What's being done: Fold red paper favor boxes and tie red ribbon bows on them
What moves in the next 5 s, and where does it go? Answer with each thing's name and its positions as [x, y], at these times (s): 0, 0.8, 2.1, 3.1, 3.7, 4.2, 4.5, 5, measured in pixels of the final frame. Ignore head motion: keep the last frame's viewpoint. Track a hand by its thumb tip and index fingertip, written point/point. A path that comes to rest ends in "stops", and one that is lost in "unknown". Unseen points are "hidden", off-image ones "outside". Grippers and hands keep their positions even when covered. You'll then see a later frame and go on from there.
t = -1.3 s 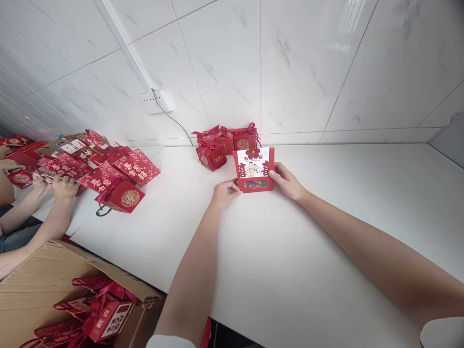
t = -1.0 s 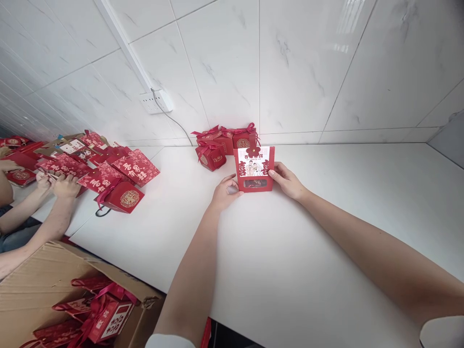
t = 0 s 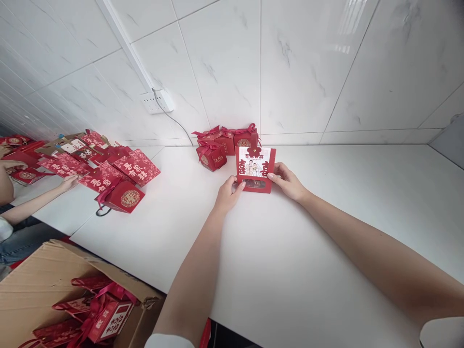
left hand: [244, 183]/[242, 184] [244, 183]/[238, 191] [242, 183]/[238, 171] [240, 188]/[244, 183] [247, 191]/[248, 186] [235, 177]/[242, 174] [235, 176]/[243, 176] [235, 177]/[240, 179]

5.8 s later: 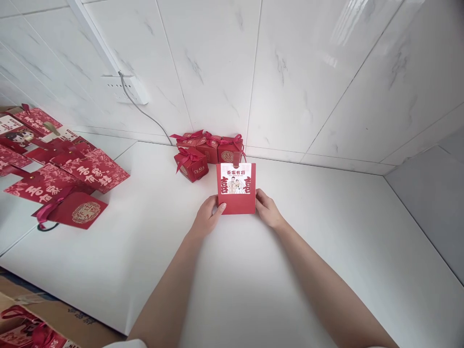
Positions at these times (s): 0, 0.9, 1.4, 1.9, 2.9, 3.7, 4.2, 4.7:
red triangular favor box with white illustrated panel: [236, 189] [237, 191] [237, 192] [233, 202] [231, 194] [233, 189] [235, 186] [237, 184]
right hand: [253, 195]/[250, 199] [251, 199]/[249, 199] [250, 200]/[252, 200] [245, 210]/[243, 192] [249, 202]/[253, 213] [349, 279]/[342, 282] [342, 284]/[337, 288] [341, 279]/[335, 282]

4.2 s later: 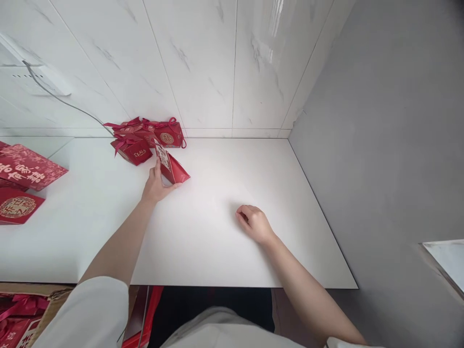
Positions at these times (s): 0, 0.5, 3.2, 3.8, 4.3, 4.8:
red triangular favor box with white illustrated panel: [170, 165] [172, 164] [171, 173] [169, 170] [171, 169] [174, 179]
left hand: [181, 184]/[157, 158] [181, 184]/[159, 159] [179, 193]/[157, 166] [180, 193]/[155, 167] [181, 192]/[158, 166] [174, 196]/[167, 172]
right hand: [241, 213]/[239, 218] [242, 211]/[241, 215] [250, 272]/[254, 266] [248, 298]/[242, 300] [269, 294]/[269, 288] [222, 299]/[214, 304]

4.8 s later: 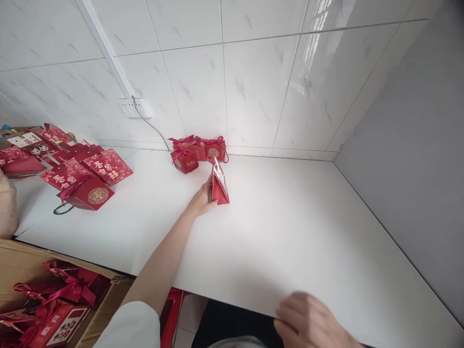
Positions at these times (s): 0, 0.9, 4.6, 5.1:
red triangular favor box with white illustrated panel: [219, 185] [242, 182] [242, 188] [229, 196]
left hand: [217, 201]/[214, 178] [228, 186]/[233, 180] unknown
right hand: [278, 325]/[270, 329] [248, 190]/[248, 181] [250, 194]/[247, 184] [254, 195]/[243, 191]

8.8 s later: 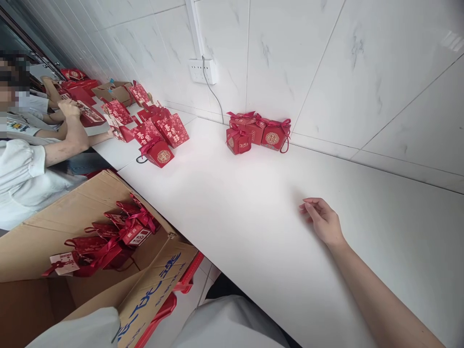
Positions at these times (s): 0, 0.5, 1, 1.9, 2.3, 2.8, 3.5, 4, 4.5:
red favor box with ribbon bow and gold emblem: [239, 140] [239, 140] [239, 140] [239, 140] [239, 140] [238, 138] [266, 182] [291, 203] [292, 205]
right hand: [306, 203]/[304, 202] [306, 202]/[302, 202] [304, 201]/[299, 201] [302, 204]/[299, 203] [302, 204]/[299, 204] [301, 203]/[296, 204] [302, 201]/[298, 198] [293, 213]/[311, 182] [293, 212]/[300, 189]

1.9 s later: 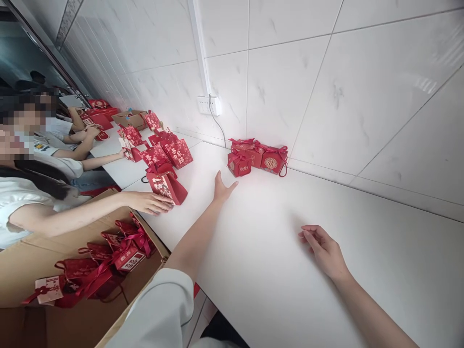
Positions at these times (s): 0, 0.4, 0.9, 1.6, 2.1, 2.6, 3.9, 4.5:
red favor box with ribbon bow and gold emblem: [239, 163] [239, 163] [241, 162] [268, 207] [295, 232] [295, 235] [301, 236] [311, 239]
left hand: [238, 182]/[219, 171] [242, 178]/[219, 163] [245, 171]/[223, 156] [257, 211]/[263, 193] [272, 220]/[280, 211] [241, 180]/[240, 174] [274, 208]/[282, 194] [281, 222]/[288, 216]
right hand: [306, 232]/[303, 231] [306, 232]/[303, 231] [304, 231]/[300, 232] [305, 228]/[301, 225] [297, 242]/[314, 209] [296, 241]/[302, 216] [339, 228]/[327, 210] [307, 246]/[327, 212]

